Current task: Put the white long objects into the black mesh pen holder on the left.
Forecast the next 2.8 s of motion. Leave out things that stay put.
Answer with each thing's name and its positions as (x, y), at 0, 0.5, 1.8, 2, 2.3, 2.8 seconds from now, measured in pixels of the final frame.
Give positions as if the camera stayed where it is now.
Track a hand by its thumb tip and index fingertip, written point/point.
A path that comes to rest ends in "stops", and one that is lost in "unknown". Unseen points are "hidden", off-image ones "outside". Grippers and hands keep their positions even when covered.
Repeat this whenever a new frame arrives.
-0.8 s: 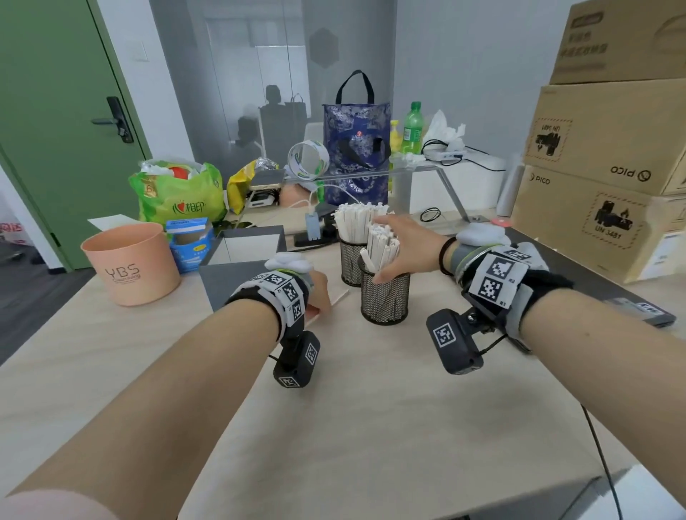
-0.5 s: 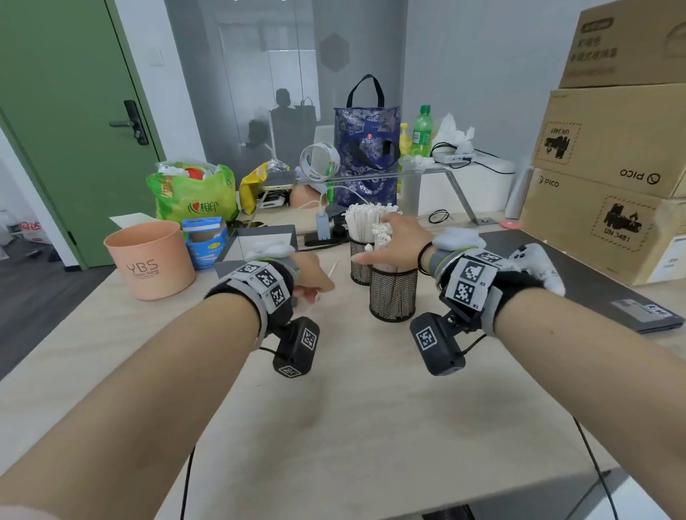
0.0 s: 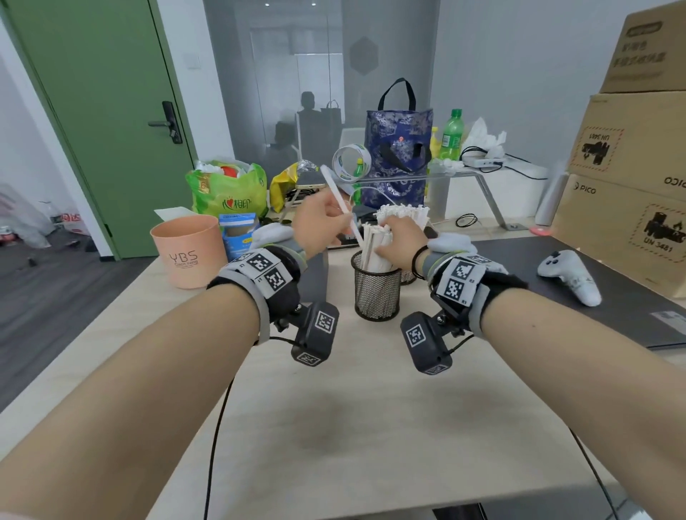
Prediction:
black mesh pen holder with white straws: (377, 291) (377, 291) (377, 291) (377, 291) (341, 267) (339, 265)
black mesh pen holder with white straws: (406, 268) (406, 268) (392, 260) (393, 261) (390, 261) (382, 260)
left hand: (350, 215)/(349, 210) (365, 222)/(365, 190) (314, 259)/(293, 254) (334, 249)/(322, 236) (344, 254)/(327, 251) (341, 255)/(327, 249)
right hand: (379, 247)/(383, 225) (367, 244)/(385, 218) (390, 252)/(402, 247) (391, 250)/(406, 258) (389, 247)/(402, 254) (380, 250)/(391, 251)

